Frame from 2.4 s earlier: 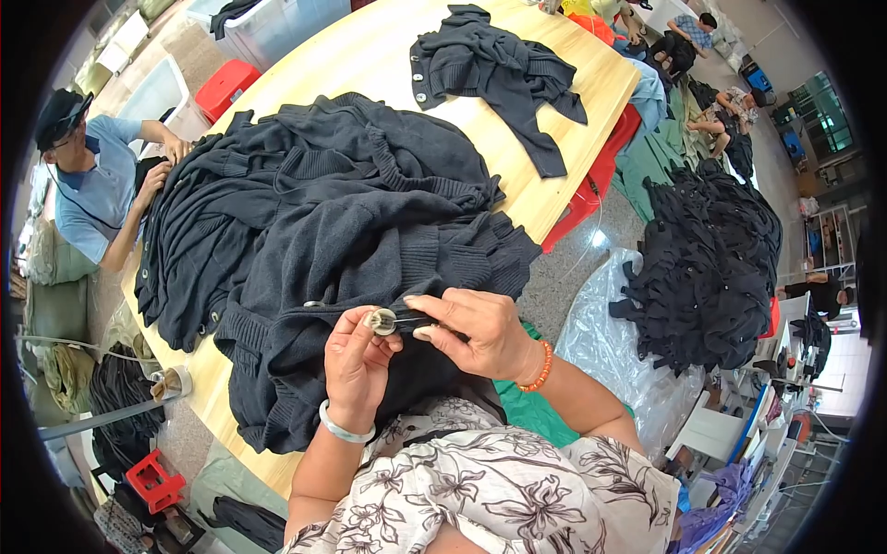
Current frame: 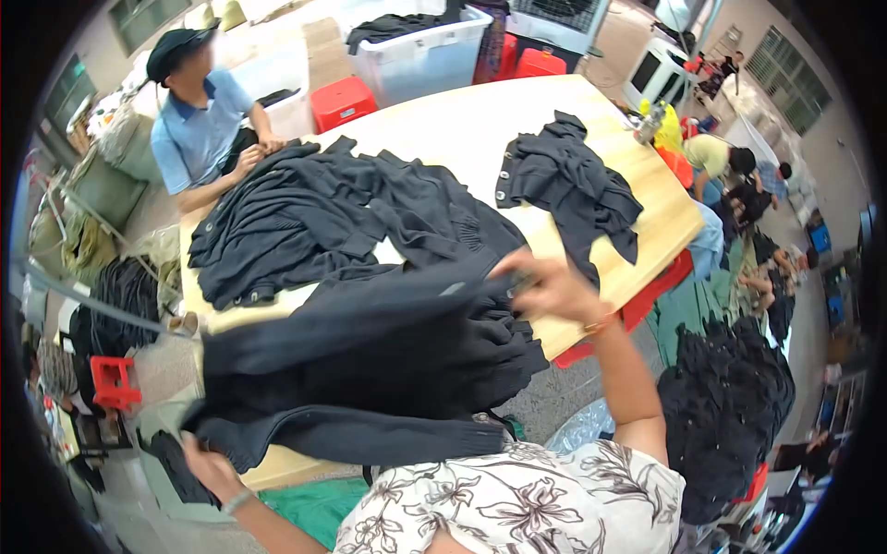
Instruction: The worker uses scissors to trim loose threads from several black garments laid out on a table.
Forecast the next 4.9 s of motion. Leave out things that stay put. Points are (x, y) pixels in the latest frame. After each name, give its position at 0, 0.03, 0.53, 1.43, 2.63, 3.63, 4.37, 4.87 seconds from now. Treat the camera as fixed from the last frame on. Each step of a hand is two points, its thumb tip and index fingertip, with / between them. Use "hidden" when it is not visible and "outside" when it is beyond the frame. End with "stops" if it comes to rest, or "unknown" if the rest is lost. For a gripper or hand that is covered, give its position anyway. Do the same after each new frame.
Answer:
black buttoned cardigan: (353, 367) (358, 367) (373, 361) stops
black buttoned cardigan: (437, 215) (437, 215) (458, 217) (513, 250) (484, 235) stops
red air blow gun: hidden hidden hidden hidden hidden (630, 327) (654, 385) (506, 339)
small thread snips: (518, 281) (499, 305) (517, 277) hidden (613, 337) hidden hidden hidden
left hand: (186, 432)/(182, 419) (204, 432)/(196, 422) (389, 518)/(442, 458) (686, 455)/(705, 429) (691, 269)/(686, 280) (672, 284)/(676, 302) (551, 338)/(557, 313) (266, 405)/(253, 387)
right hand: (512, 297)/(501, 277) (499, 316)/(492, 296) (506, 275)/(514, 266) (565, 315)/(573, 318) (624, 340)/(627, 337) (615, 323)/(622, 321) (641, 385)/(636, 394) (484, 380)/(497, 350)

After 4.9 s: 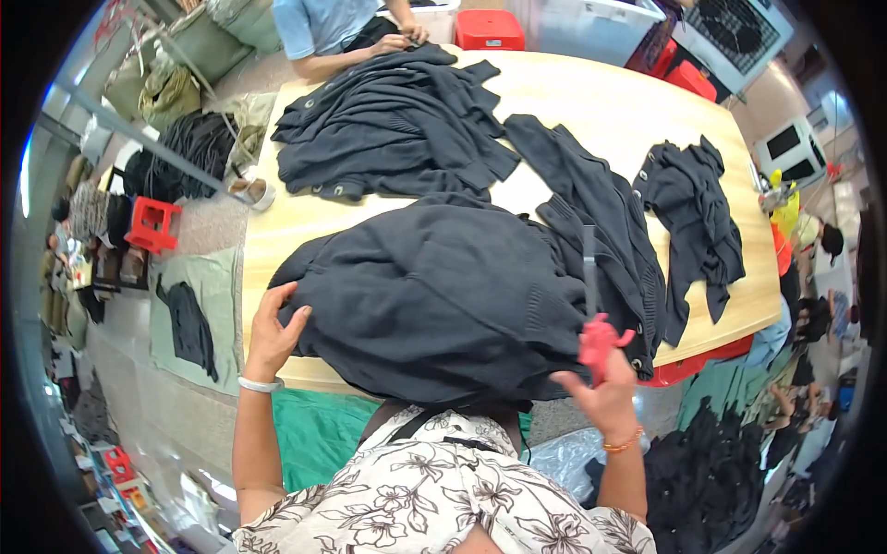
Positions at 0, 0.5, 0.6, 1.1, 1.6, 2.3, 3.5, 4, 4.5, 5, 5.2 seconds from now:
red air blow gun: (599, 343) (571, 342) (569, 357) (550, 238) (613, 224) (602, 356) (451, 411) (505, 407) (553, 421) (582, 426) (580, 426)
left hand: (307, 313)/(298, 288) (343, 229)/(333, 218) (370, 215)/(360, 220) (371, 236)/(363, 239) (311, 211)/(312, 196) (336, 339)/(328, 321) (372, 343)/(366, 339) (417, 346)/(413, 339) (463, 359)/(465, 353) (515, 363)/(534, 345) (510, 357)/(517, 353)
right hand: (559, 376)/(584, 351) (553, 374)/(552, 354) (550, 382)/(548, 364) (536, 259)/(548, 265) (593, 258)/(595, 249) (581, 365)/(594, 346) (457, 427)/(464, 405) (513, 424)/(520, 406) (554, 433)/(561, 417) (581, 436)/(585, 415) (579, 438)/(586, 420)

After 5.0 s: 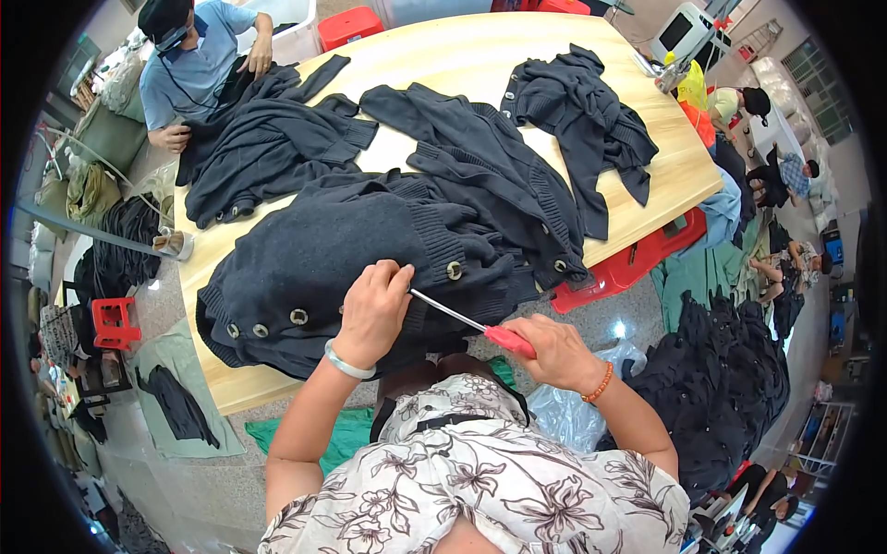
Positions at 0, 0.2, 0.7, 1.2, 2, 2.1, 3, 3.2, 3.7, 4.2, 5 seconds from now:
black buttoned cardigan: (333, 270) (334, 266) (326, 261) (335, 273) (353, 280) (353, 280) (353, 280) (343, 290) (307, 302) (299, 298) (331, 276)
red air blow gun: (507, 341) (508, 344) (505, 348) (535, 336) (534, 317) (507, 310) (452, 299) (436, 332) (310, 399) (518, 288) (517, 306)
left hand: (406, 297)/(411, 271) (402, 295)/(402, 286) (393, 281)/(397, 276) (454, 289)/(452, 271) (294, 322)/(292, 286) (260, 337)/(253, 301) (272, 375)/(252, 365) (280, 373)/(268, 362) (229, 391)/(251, 393) (160, 328)/(167, 324) (430, 309)/(435, 260)
right hand: (511, 352)/(505, 329) (513, 356)/(512, 335) (505, 363)/(509, 344) (537, 347)/(535, 326) (517, 329)/(526, 322) (483, 328)/(491, 306) (429, 306)/(435, 273) (419, 339)/(417, 315) (324, 413)/(320, 400) (494, 305)/(487, 290) (532, 316)/(531, 300)

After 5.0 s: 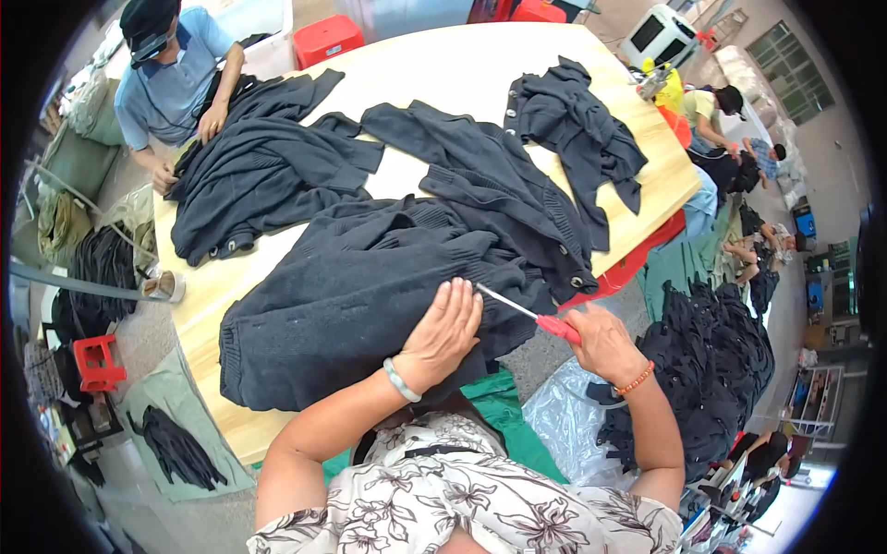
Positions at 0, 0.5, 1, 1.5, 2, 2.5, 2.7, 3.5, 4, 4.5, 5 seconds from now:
black buttoned cardigan: (360, 316) (344, 322) (344, 322) (344, 322) (353, 321) (349, 323) (353, 322) (331, 329) (294, 131) (289, 196) (287, 215)
red air blow gun: (556, 328) (377, 352) (556, 355) (392, 413) (394, 403) (414, 400) (427, 392) (407, 436) (487, 237) (403, 201) (465, 275)
left hand: (470, 339)/(475, 293) (489, 326)/(488, 293) (477, 342)/(479, 303) (280, 364)/(245, 340) (273, 377)/(242, 354) (259, 383)/(243, 371) (255, 379)/(241, 371) (209, 343)/(207, 324) unknown
right hand: (570, 336)/(569, 322) (425, 347)/(419, 331) (557, 376)/(575, 359) (408, 421)/(392, 401) (409, 411)/(382, 393) (430, 405)/(401, 391) (442, 397)/(413, 384) (429, 434)/(384, 424) (459, 236)/(476, 220) (422, 200)/(423, 196) (462, 305)/(463, 274)

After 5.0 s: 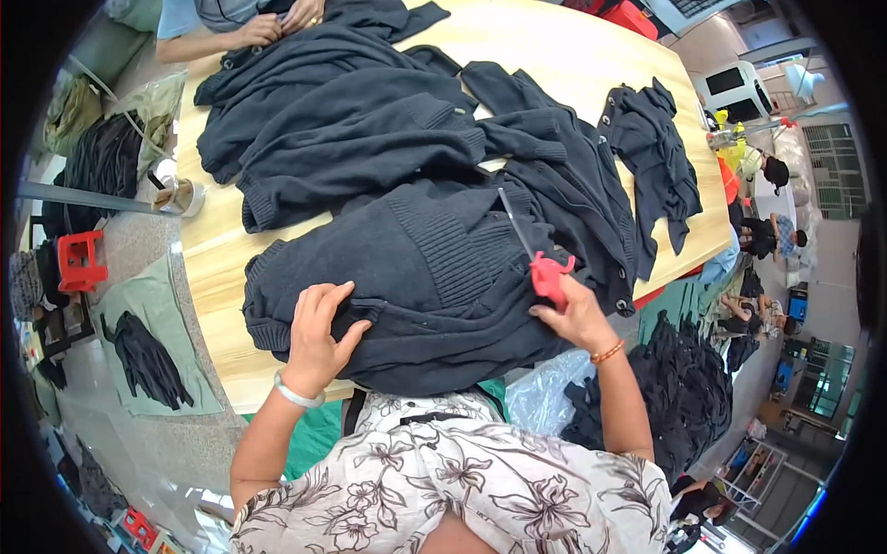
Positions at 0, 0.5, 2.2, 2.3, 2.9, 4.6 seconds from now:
black buttoned cardigan: (409, 291) (425, 286) (398, 290) (398, 290) (398, 290) (406, 310)
red air blow gun: (550, 278) (596, 328) (541, 336) (552, 340) (405, 355) (534, 271)
left hand: (362, 323)/(351, 285) (339, 364)/(333, 354) (507, 344)/(503, 298) (493, 345)/(481, 300) (319, 341)/(316, 321) (310, 365)/(313, 355)
right hand: (539, 306)/(548, 277) (577, 354)/(577, 337) (551, 351)/(557, 333) (554, 355)/(561, 337) (429, 361)/(438, 342) (554, 314)/(531, 291)

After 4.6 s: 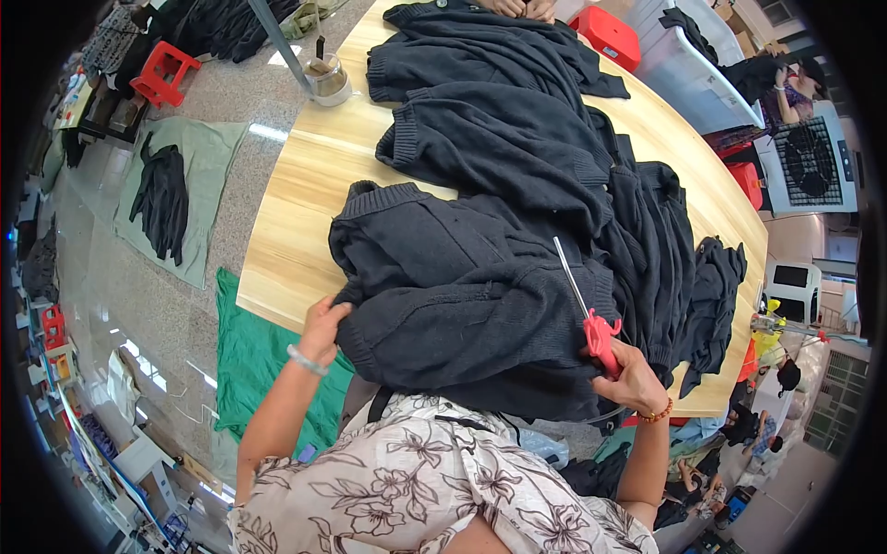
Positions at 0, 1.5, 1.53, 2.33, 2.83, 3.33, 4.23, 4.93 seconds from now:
black buttoned cardigan: (471, 312) (499, 312) (496, 309) (512, 312) (510, 313) (498, 298) (507, 299) (516, 304)
red air blow gun: (601, 341) (620, 155) (635, 161) (639, 327) (610, 388) (591, 403) (553, 411) (532, 427)
left hand: (350, 306)/(356, 299) (262, 297)/(257, 269) (264, 285)/(259, 259) (352, 259)/(374, 249) (380, 315)/(403, 294) (402, 318)/(406, 309) (454, 288)/(449, 290) (481, 327)/(483, 323)
right hand: (598, 382)/(590, 355) (628, 203)/(628, 201) (638, 209)/(635, 207) (627, 347)/(643, 344) (624, 400)/(627, 400) (595, 413)/(599, 396) (554, 426)/(561, 402) (537, 442)/(538, 416)

